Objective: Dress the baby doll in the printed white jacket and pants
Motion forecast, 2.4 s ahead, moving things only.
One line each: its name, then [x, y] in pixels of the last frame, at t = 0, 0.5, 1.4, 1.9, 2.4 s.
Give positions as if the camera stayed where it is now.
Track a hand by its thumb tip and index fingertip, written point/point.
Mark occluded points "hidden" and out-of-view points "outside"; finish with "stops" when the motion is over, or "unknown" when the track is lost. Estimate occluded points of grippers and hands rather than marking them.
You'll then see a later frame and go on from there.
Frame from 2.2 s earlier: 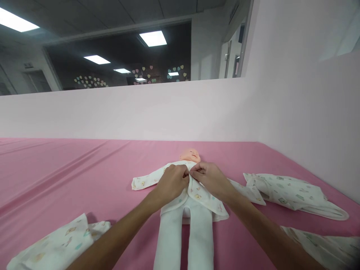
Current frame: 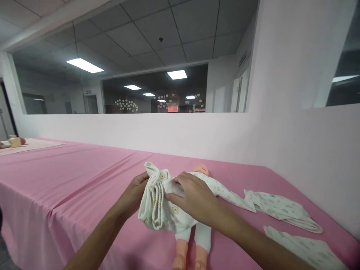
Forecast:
printed white baby pants: [157, 201] [179, 228] outside outside outside
right hand: [173, 192]/[179, 192] [187, 190]/[192, 201] outside/[182, 267] outside outside/[203, 262]

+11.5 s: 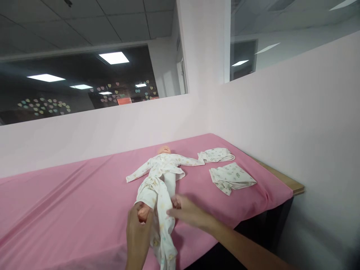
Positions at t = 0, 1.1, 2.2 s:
printed white baby pants: [157, 208] [160, 189] [168, 196]
right hand: [167, 211]/[167, 205] [190, 176]/[188, 178] [194, 191]/[192, 194]

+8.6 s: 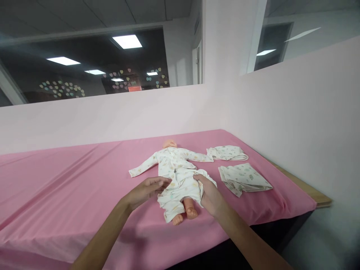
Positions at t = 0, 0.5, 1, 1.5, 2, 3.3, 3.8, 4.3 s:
printed white baby pants: [181, 191] [179, 195] [179, 203] [178, 209] [184, 212] [194, 203] [189, 196] [193, 203]
baby doll: [173, 170] [173, 170] [173, 170] [176, 167] hidden [180, 170] stops
left hand: [166, 182]/[171, 184] [166, 176]/[166, 181] [174, 191]/[172, 200] [184, 186]/[192, 192] unknown
right hand: [193, 174]/[191, 172] [190, 182]/[182, 182] [178, 182]/[175, 181] [182, 190]/[183, 188] [189, 197]/[188, 194] [204, 186]/[201, 185] [205, 185]/[199, 188] [200, 191]/[201, 199]

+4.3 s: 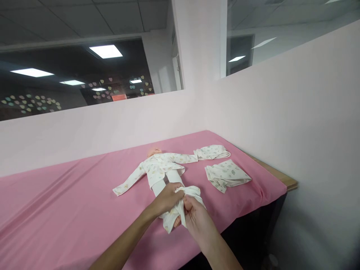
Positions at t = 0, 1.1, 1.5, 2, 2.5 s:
printed white baby pants: [179, 207] [174, 201] stops
left hand: [183, 191]/[183, 196] [162, 186]/[166, 179] [166, 182]/[165, 184] [167, 186]/[159, 189] [166, 178]/[162, 183]
right hand: [184, 194]/[186, 202] [170, 184]/[168, 182] [171, 177]/[173, 176] [167, 181]/[168, 181] [167, 179]/[168, 179]

